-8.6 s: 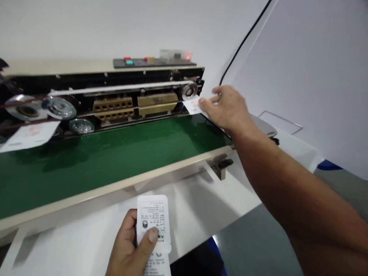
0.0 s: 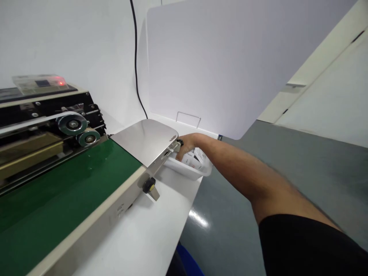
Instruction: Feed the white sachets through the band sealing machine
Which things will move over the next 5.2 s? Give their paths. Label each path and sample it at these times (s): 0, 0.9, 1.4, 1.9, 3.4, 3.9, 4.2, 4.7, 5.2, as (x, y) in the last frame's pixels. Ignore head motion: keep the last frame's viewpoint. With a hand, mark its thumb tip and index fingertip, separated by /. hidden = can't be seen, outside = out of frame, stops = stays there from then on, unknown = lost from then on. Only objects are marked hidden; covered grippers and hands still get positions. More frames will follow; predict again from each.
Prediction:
thick stack of white sachets: hidden (131, 251) outside outside hidden hidden hidden outside outside
white sachet with red print: hidden hidden hidden hidden outside (115, 134) (95, 132) (4, 173) (4, 173)

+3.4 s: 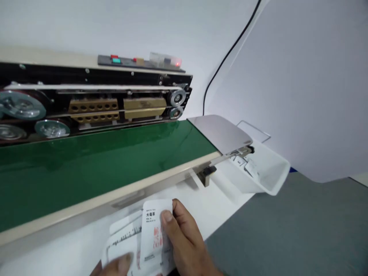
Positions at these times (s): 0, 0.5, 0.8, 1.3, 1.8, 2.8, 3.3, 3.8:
thick stack of white sachets: hidden hidden hidden (122, 244) (122, 248) (127, 239) (129, 243) (131, 247)
white sachet with red print: (156, 234) (210, 123) (188, 115) (161, 122) stops
white sachet with red print: hidden hidden hidden (136, 261) (158, 221) (156, 259) (217, 132) (181, 111)
right hand: (164, 210)/(158, 219) (214, 121)/(212, 115) (188, 109)/(189, 113) outside/(132, 229) (156, 222)/(164, 191) (151, 252)/(160, 243) (216, 124)/(218, 128) (186, 110)/(193, 108)

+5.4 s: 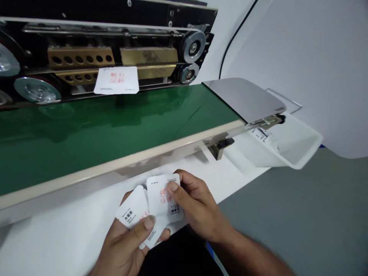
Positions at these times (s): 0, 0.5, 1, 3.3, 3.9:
thick stack of white sachets: (137, 217) (138, 212) (139, 210) (167, 219) (140, 221)
white sachet with red print: (165, 199) (169, 181) (167, 213) (197, 71) (167, 76)
white sachet with red print: hidden hidden hidden (147, 228) (135, 221)
left hand: (151, 209)/(137, 187) (147, 205)/(136, 188) (153, 210)/(138, 187) (144, 220)/(142, 185) (129, 216)/(139, 183)
right hand: (168, 181)/(172, 193) (177, 196)/(172, 174) (178, 195)/(172, 166) (205, 65)/(207, 63) (137, 233)/(142, 180)

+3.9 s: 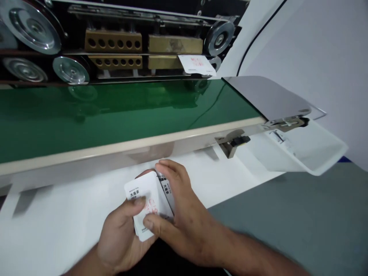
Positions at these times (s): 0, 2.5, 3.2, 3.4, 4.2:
thick stack of white sachets: (154, 203) (159, 194) (143, 200) (145, 201) (152, 206)
white sachet with red print: (147, 205) (215, 66) (182, 67) stops
white sachet with red print: hidden (156, 200) (173, 180) (168, 193) (170, 187)
left hand: (144, 197)/(153, 170) (150, 192)/(143, 174) (145, 190)/(143, 177) (152, 195)/(151, 178) (156, 189)/(157, 178)
right hand: (151, 214)/(159, 166) (228, 55)/(244, 41) (182, 171)/(182, 154) (181, 172)/(176, 164) (177, 177)/(179, 157)

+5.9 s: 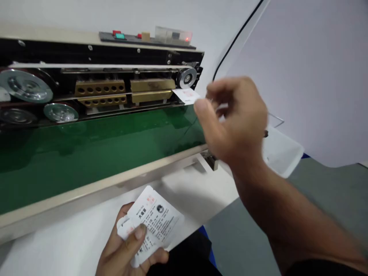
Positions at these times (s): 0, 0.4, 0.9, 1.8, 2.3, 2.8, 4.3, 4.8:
thick stack of white sachets: (141, 230) (138, 233) (140, 230) hidden hidden (140, 219) hidden hidden
white sachet with red print: (155, 219) (160, 209) (157, 209) (236, 162) (212, 88) (177, 101) stops
white sachet with red print: hidden hidden hidden hidden hidden (143, 218) (181, 202) (214, 93)
left hand: (143, 216)/(136, 202) (145, 213)/(137, 204) (142, 208)/(136, 204) unknown
right hand: (204, 101)/(208, 97) (164, 211)/(168, 204) (163, 216)/(167, 208) (230, 148)/(231, 149) (210, 93)/(209, 90) (147, 226)/(154, 187) (185, 199)/(177, 201) (220, 92)/(212, 92)

